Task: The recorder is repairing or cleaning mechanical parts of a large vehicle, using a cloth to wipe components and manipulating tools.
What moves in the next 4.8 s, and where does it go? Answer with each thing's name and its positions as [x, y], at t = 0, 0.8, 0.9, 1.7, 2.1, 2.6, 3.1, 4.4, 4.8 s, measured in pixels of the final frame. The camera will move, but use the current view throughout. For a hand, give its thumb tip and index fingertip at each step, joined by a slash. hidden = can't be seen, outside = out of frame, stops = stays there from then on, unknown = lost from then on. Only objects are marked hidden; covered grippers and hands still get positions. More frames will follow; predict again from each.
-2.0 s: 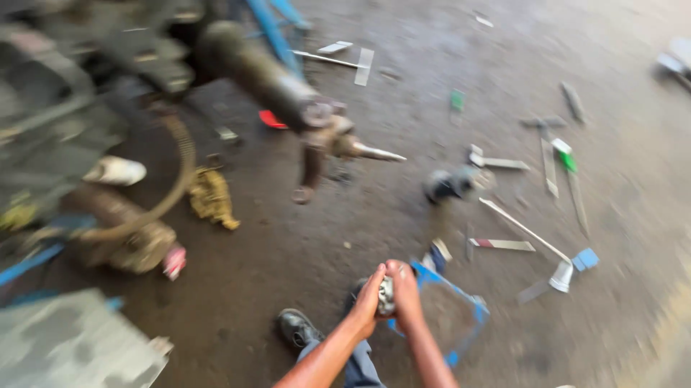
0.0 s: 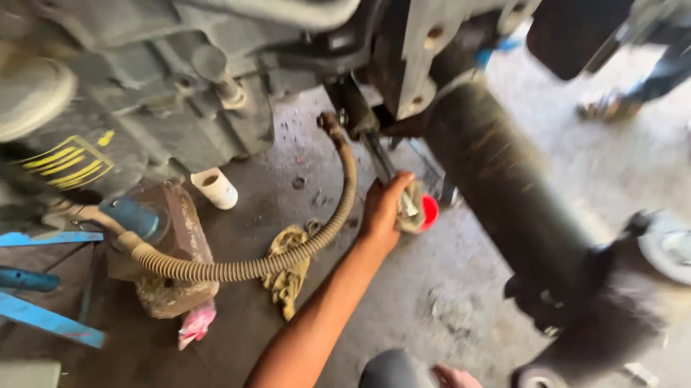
beige cloth rag: [410, 207] [378, 236] [378, 232] [399, 137] [417, 201] [369, 231] [347, 221] [409, 290] [374, 249]
left hand: [408, 177]/[406, 177] [365, 228]/[373, 207] [371, 231]/[376, 210] [389, 133]/[390, 127] [394, 195]/[403, 190] [366, 240]/[365, 235] [346, 230]/[342, 227] [391, 274]/[405, 274] [350, 226]/[376, 220]
right hand: [436, 368]/[433, 366] [401, 327]/[407, 278] [375, 250]/[383, 222] [379, 225]/[381, 203] [377, 242]/[379, 234] [370, 239]/[363, 229] [354, 240]/[350, 224] [368, 258]/[361, 244] [371, 234]/[359, 226]

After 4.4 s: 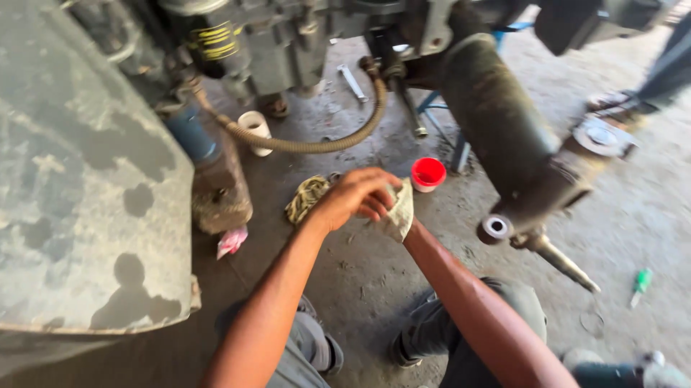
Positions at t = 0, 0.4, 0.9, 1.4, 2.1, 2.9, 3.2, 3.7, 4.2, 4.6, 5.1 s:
beige cloth rag: [398, 211] [374, 186] [389, 177] [353, 186] [348, 79] [371, 54] [395, 59] [394, 66] [393, 64] [402, 64] [380, 68]
left hand: [386, 181]/[397, 190] [357, 155]/[378, 155] [364, 168]/[368, 166] [344, 173]/[355, 176] [372, 90]/[369, 79] [384, 68]/[384, 66] [387, 83]/[388, 83] [384, 76]/[383, 70] [387, 71]/[381, 76] [402, 76]/[401, 74] [408, 85]/[402, 62]
right hand: [368, 192]/[364, 184] [373, 180]/[364, 175] [376, 167]/[372, 166] [349, 213]/[345, 194] [397, 150]/[401, 137] [392, 145]/[386, 138] [394, 147]/[387, 141] [394, 147]/[386, 141] [389, 151]/[379, 147] stops

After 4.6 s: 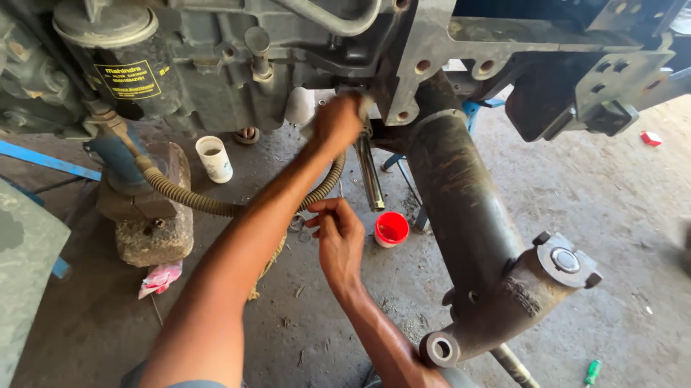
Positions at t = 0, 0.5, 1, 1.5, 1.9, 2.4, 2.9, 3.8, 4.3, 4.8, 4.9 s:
beige cloth rag: [362, 105] [338, 106] [354, 147] [324, 222] [308, 226] [324, 214] [397, 189] [374, 184] [372, 219] [373, 220] [373, 212]
left hand: [361, 118]/[360, 114] [367, 128]/[364, 102] [348, 140]/[359, 133] [295, 190]/[306, 188] [289, 188]/[300, 185] [297, 187]/[309, 188] [402, 184]/[397, 167] [350, 219]/[372, 196] [364, 232]/[362, 196] [355, 217]/[359, 207] [353, 211]/[361, 205]
right hand: [325, 213]/[314, 209] [330, 213]/[320, 208] [336, 214]/[325, 210] [353, 213]/[349, 197] [342, 207]/[325, 204] [317, 240]/[315, 211] [407, 220]/[408, 210] [379, 212]/[379, 201] [387, 206]/[387, 204] [392, 194]/[383, 192] [393, 196]/[377, 195]

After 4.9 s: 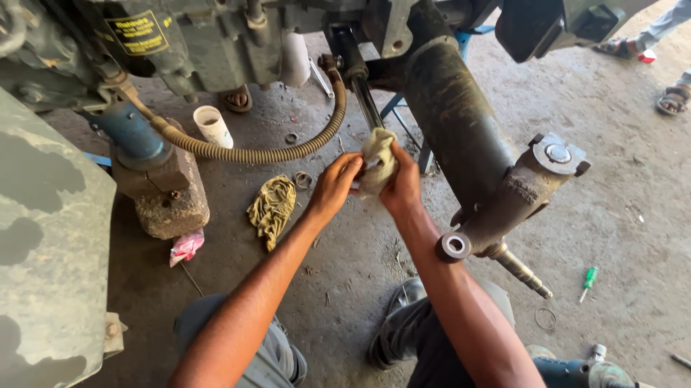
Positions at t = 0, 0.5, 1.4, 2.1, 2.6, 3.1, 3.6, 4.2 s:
beige cloth rag: [377, 161] [338, 93] [365, 63] [373, 118] [349, 142] [356, 94] [360, 93] [363, 86]
left hand: [359, 160]/[365, 155] [348, 84]/[338, 87] [374, 88]/[374, 65] [375, 95]/[376, 102] [334, 109]/[334, 107] [342, 85]/[337, 59] [338, 70]/[334, 62] [344, 75]/[334, 66]
right hand: [394, 143]/[378, 144] [387, 134]/[387, 125] [376, 139]/[370, 133] [377, 135]/[373, 131] [376, 131]/[378, 132] [373, 132]/[374, 130] [360, 136]/[358, 133] [329, 146]/[334, 126]

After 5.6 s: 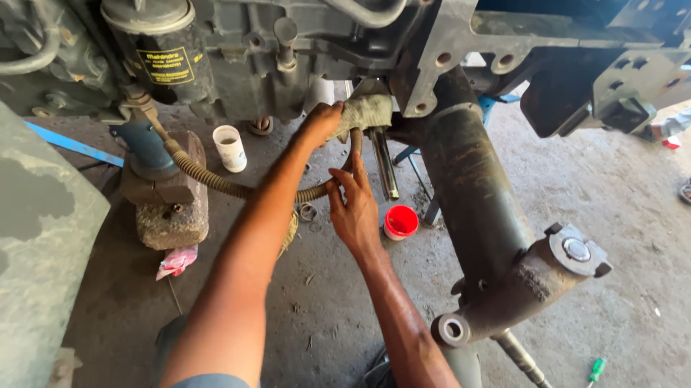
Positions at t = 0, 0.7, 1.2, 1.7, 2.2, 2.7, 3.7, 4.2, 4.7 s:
beige cloth rag: [365, 113] [347, 100] [355, 101] [347, 136] [343, 124] [342, 95] [334, 163] [353, 40] [334, 46]
left hand: [343, 101]/[340, 120] [349, 104]/[350, 102] [354, 100]/[350, 95] [346, 138]/[345, 134] [346, 100]/[342, 107] [350, 111]/[348, 99] [326, 151]/[346, 156] [264, 129]/[285, 124] [286, 135]/[299, 133]
right hand: [332, 183]/[333, 171] [335, 183]/[334, 169] [339, 185]/[336, 170] [339, 188]/[335, 174] [333, 185]/[331, 168] [333, 185]/[331, 169] [325, 185]/[343, 156] [345, 71]/[351, 47] [341, 71]/[335, 43]

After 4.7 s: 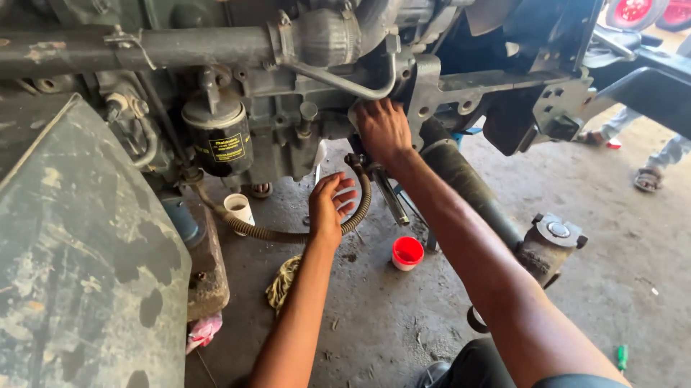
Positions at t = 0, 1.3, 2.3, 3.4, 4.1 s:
beige cloth rag: [357, 112] [335, 127] [366, 224] [401, 212] [400, 252]
left hand: [333, 180]/[341, 178] [332, 186]/[342, 183] [364, 202]/[364, 205] [414, 213]/[410, 204] [400, 235]/[398, 229]
right hand: [365, 128]/[357, 110] [367, 161]/[353, 133] [382, 229]/[379, 211] [394, 238]/[387, 239] [400, 265]/[393, 262]

